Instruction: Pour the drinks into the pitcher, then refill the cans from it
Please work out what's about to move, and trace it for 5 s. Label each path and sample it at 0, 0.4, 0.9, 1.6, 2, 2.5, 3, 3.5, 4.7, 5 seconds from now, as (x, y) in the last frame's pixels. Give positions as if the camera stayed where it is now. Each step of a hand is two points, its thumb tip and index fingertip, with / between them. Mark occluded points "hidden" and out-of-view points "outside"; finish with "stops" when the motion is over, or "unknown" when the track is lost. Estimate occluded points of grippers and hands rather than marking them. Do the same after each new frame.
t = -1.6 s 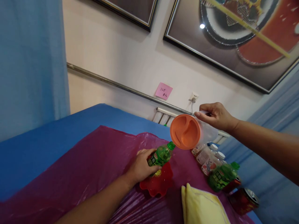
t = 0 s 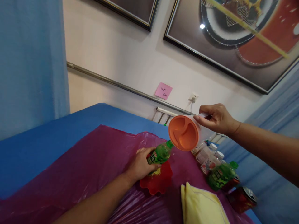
clear plastic pitcher: (196, 131) (198, 130) (196, 131) (194, 131) (194, 132) (195, 132) (196, 131) (195, 131) (184, 146) (187, 145)
orange pitcher lid: (184, 133) (185, 130) (184, 132) (183, 133) (183, 133) (184, 133) (185, 132) (185, 132) (190, 132) (193, 132)
right hand: (194, 118)/(209, 121) (195, 116)/(209, 119) (194, 117)/(207, 119) (194, 118)/(207, 121) (194, 118)/(207, 121) (195, 119)/(208, 122) (196, 118)/(210, 120) (196, 117)/(209, 121) (201, 138)/(199, 145) (203, 142)/(198, 147)

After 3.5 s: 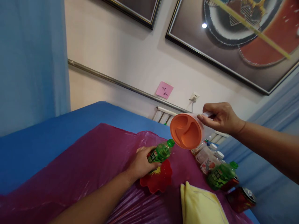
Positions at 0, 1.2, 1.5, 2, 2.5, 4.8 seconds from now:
clear plastic pitcher: (198, 130) (186, 145) (188, 144) stops
orange pitcher lid: (186, 131) (192, 131) (194, 132) stops
green tea bottle: (160, 152) (162, 153) (163, 152) (164, 150) (172, 149) (244, 188)
left hand: (159, 165)/(158, 148) (156, 163)/(153, 147) (156, 162)/(153, 147) (157, 160)/(153, 146) (161, 160)/(158, 147) (150, 138)/(136, 119)
right hand: (198, 117)/(211, 120) (201, 138)/(199, 145) (203, 142)/(198, 147) (183, 161)/(183, 154) (160, 160)/(167, 142) (207, 159)/(229, 151)

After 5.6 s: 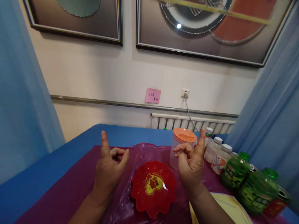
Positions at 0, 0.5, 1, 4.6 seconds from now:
left hand: (128, 149)/(101, 132) (128, 151)/(105, 133) (129, 153)/(109, 135) (49, 212)/(47, 197)
right hand: (182, 151)/(204, 131) (177, 154)/(194, 132) (176, 155)/(192, 133) outside

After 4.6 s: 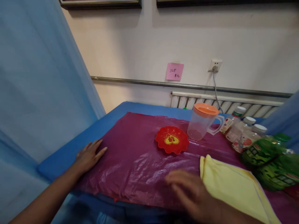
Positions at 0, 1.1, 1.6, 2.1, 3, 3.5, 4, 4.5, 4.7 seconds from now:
clear plastic pitcher: (201, 124) (201, 124) (201, 124) (205, 123) (207, 130) stops
orange pitcher lid: (206, 110) (206, 110) (206, 110) (213, 103) (216, 113) (203, 98) (141, 139) (142, 147) (142, 147)
left hand: (104, 149)/(101, 142) (189, 124)/(186, 117) (190, 167)/(193, 165) (187, 173)/(191, 168) (209, 115)/(209, 114) (196, 98)/(192, 99) (140, 137)/(138, 137) (123, 152)/(120, 150) (156, 147)/(150, 146)
right hand: (174, 188)/(165, 181) (221, 116)/(225, 113) (219, 113)/(216, 121) (229, 110)/(229, 123) (229, 119)/(226, 130) (229, 120)/(227, 130) (228, 122)/(225, 131) stops

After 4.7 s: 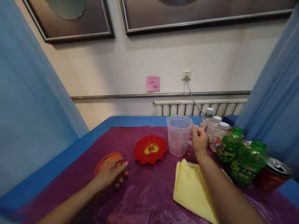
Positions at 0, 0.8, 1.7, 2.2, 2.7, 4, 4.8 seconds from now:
red scalloped bowl: (150, 149) (149, 146) (145, 112) (159, 111) (163, 110) (171, 102) (180, 106)
left hand: (128, 162)/(126, 162) (138, 149)/(136, 153) (132, 114)/(128, 116) (146, 109)/(143, 111) (149, 106)/(148, 108) (161, 94)/(160, 95) (161, 103)/(169, 95)

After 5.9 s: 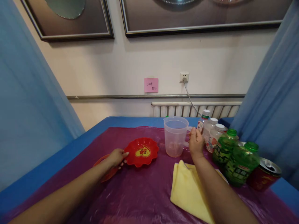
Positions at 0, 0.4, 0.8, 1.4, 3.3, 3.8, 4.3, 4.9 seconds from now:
green tea bottle: (242, 164) (242, 164) (242, 164) (242, 164) (198, 120) (190, 118) (174, 122) (174, 121)
left hand: (135, 152)/(127, 159) (125, 156)/(125, 153) (130, 155)/(129, 150) (165, 175)/(169, 172) unknown
right hand: (194, 129)/(190, 135) (194, 130)/(192, 132) (190, 129)/(194, 126) (230, 171)/(249, 166) (209, 126)/(203, 114) (204, 117)/(193, 110) (176, 121)/(173, 121) (174, 122)/(171, 121)

